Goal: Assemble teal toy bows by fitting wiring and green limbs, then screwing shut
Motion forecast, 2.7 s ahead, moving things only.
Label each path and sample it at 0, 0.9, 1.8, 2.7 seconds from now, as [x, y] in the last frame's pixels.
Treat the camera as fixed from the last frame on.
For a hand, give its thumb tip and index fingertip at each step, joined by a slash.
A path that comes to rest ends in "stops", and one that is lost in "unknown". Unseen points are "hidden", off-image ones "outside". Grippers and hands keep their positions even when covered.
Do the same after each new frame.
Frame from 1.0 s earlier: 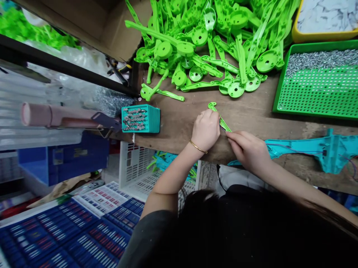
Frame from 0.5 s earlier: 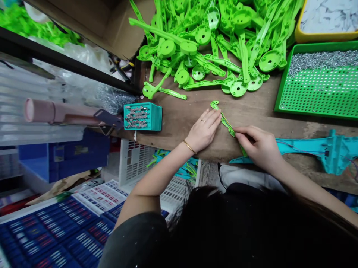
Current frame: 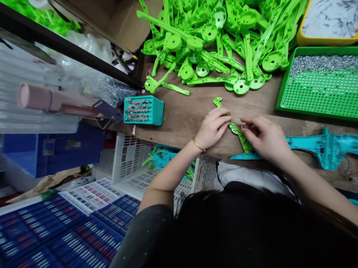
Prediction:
left hand: [229, 122]/[233, 118] [228, 118]/[230, 117] [227, 120]/[228, 122] [227, 122]/[226, 123]
right hand: [243, 129]/[239, 123] [238, 130]/[238, 131] [238, 129]/[241, 130] [234, 134]/[238, 132]

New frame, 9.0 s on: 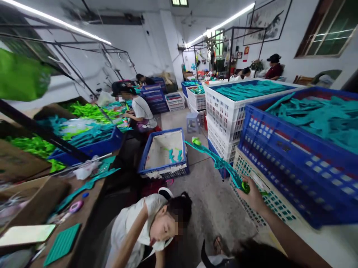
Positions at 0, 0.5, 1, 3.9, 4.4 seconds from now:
teal toy bow with green limbs: [220, 163] [201, 123] [186, 107] [167, 88] [171, 89]
right hand: [239, 189]/[242, 177] [207, 133]/[210, 131] [189, 113]/[192, 112] [163, 89]/[165, 90] [165, 90]/[167, 90]

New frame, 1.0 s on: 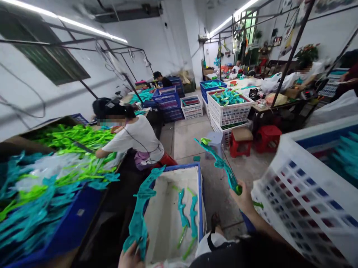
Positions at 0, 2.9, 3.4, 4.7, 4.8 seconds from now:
teal toy bow with green limbs: [220, 162] [184, 91] [189, 93] [203, 84] [202, 87]
left hand: [139, 241]/[135, 240] [173, 86]/[172, 86] [186, 92]/[186, 94] [199, 84]/[200, 86] [197, 87]/[198, 89]
right hand: [231, 189]/[236, 180] [179, 93]/[182, 94] [181, 96]/[183, 96] [196, 88]/[197, 86] [195, 91]/[196, 89]

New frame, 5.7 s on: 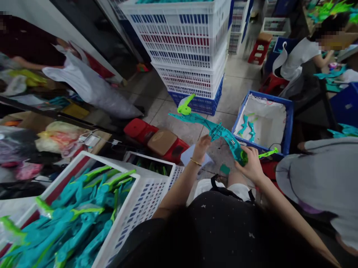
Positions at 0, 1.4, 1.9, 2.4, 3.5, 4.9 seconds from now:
teal toy bow with green limbs: [216, 131] [96, 58] [61, 29] [74, 16] [75, 42] outside
left hand: [211, 137]/[210, 137] [94, 54]/[95, 57] [64, 27]/[65, 32] [75, 15]/[77, 19] [76, 40]/[78, 43] outside
right hand: [236, 161]/[240, 147] [130, 63]/[132, 64] [105, 41]/[109, 45] [107, 34]/[110, 38] [92, 26]/[100, 34] outside

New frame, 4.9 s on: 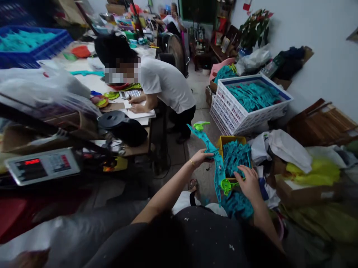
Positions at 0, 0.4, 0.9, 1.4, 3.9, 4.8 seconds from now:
teal toy bow with green limbs: [213, 151] [217, 101] [211, 69] [203, 43] hidden hidden
left hand: [216, 154]/[214, 152] [218, 101]/[216, 103] [213, 67]/[211, 70] [199, 37]/[199, 40] [213, 75]/[212, 75] [211, 86]/[210, 91]
right hand: [235, 173]/[236, 167] [236, 113]/[237, 115] [215, 78]/[217, 74] [208, 49]/[212, 47] [203, 79]/[202, 83] [207, 99]/[207, 102]

